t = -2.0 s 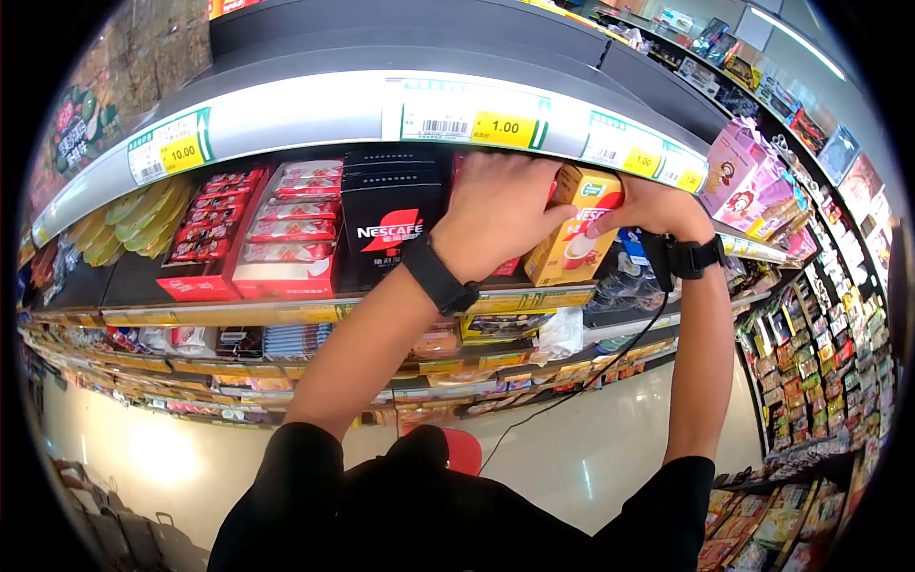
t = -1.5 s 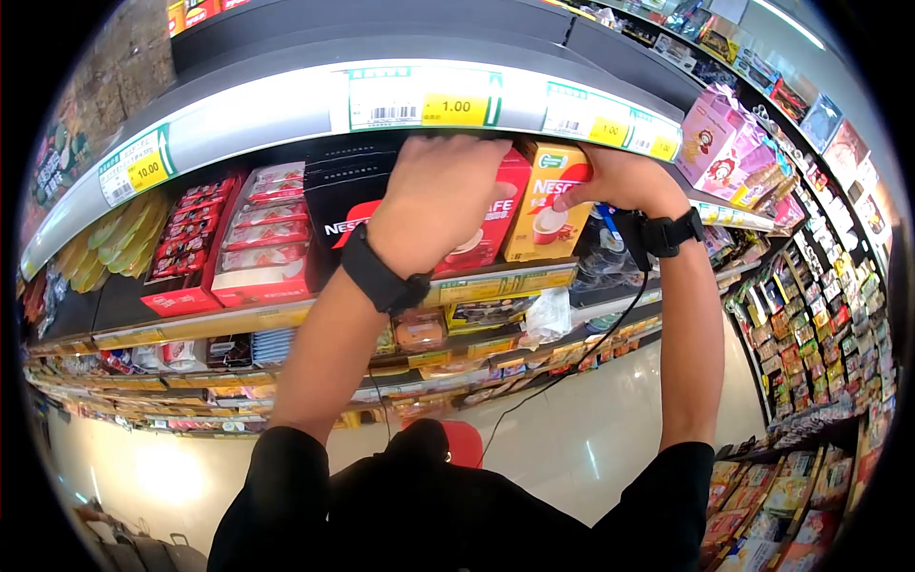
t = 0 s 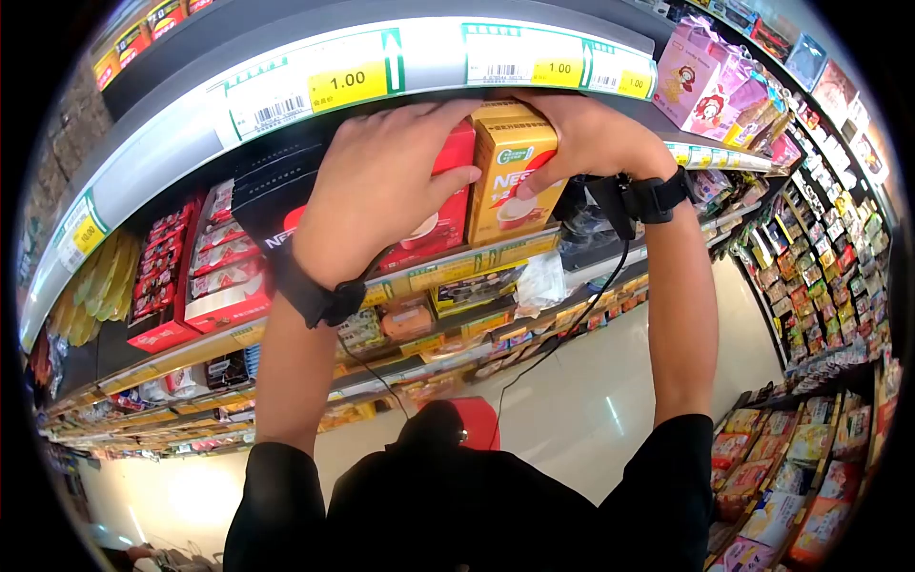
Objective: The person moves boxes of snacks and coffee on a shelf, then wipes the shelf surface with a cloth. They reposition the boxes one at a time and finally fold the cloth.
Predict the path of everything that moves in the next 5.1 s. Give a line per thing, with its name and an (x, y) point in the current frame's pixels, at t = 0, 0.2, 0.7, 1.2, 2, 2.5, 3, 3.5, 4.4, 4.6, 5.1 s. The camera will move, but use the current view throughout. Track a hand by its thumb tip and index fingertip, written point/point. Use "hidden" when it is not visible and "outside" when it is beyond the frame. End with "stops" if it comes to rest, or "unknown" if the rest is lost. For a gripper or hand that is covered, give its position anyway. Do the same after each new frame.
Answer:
white wiping cloth: (539, 283) (539, 283) (539, 283) (538, 276) (511, 361) (506, 383) (500, 375) (488, 371) (495, 368) (501, 369) (502, 355)
left hand: (468, 168)/(473, 106) (479, 163)/(481, 103) (512, 415)/(545, 368) (437, 429)/(444, 402) (479, 394)/(483, 368) (471, 386)/(479, 374) (476, 386)/(476, 376) (465, 376)/(473, 363) (470, 375)/(483, 373) (473, 384)/(483, 373) (476, 380)/(482, 370)
right hand: (528, 189)/(493, 107) (531, 189)/(505, 102) (591, 271)/(589, 270) (532, 292)/(535, 278) (553, 376)/(543, 359) (568, 387)/(531, 381) (557, 375)/(528, 364) (538, 379)/(517, 363) (522, 378)/(527, 366) (547, 374)/(534, 369) (521, 384)/(531, 363)

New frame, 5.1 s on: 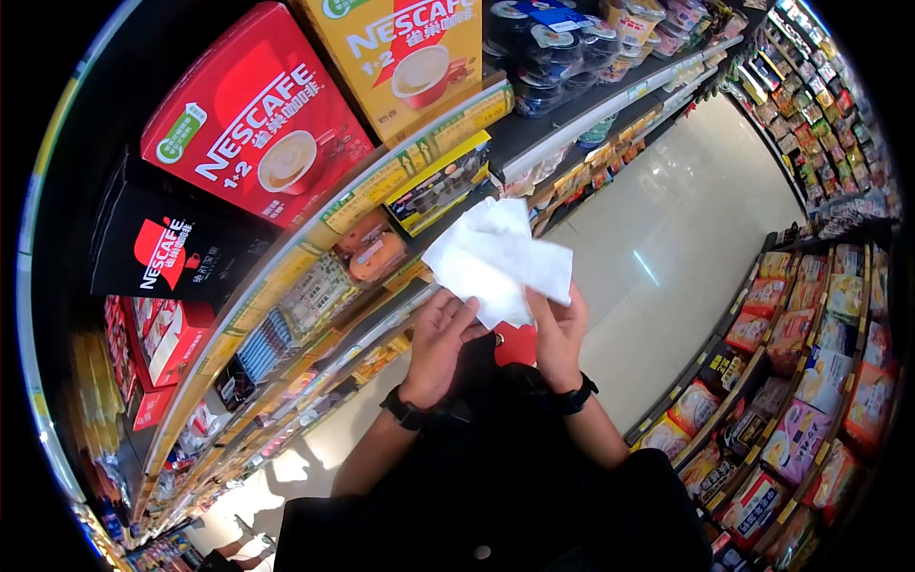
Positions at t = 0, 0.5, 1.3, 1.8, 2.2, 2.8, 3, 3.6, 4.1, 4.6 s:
white wiping cloth: (495, 260) (491, 279) (497, 291) (488, 313) (485, 293) (482, 323) (489, 331) (485, 331) (470, 324) (467, 304)
left hand: (471, 303)/(477, 286) (479, 314)/(485, 296) (436, 306)/(463, 279) (440, 305)/(448, 294) (447, 303)/(444, 295) (432, 313)/(441, 287) (436, 329)/(450, 299) (438, 317)/(453, 297) (463, 325)/(453, 304) (488, 357)/(496, 342)
right hand: (526, 292)/(531, 262) (501, 299)/(519, 250) (519, 311)/(515, 281) (518, 321)/(503, 287) (508, 305)/(504, 284) (523, 319)/(510, 295) (539, 322)/(519, 309) (550, 329)/(517, 327) (497, 321)/(491, 308) (498, 292)/(472, 269)

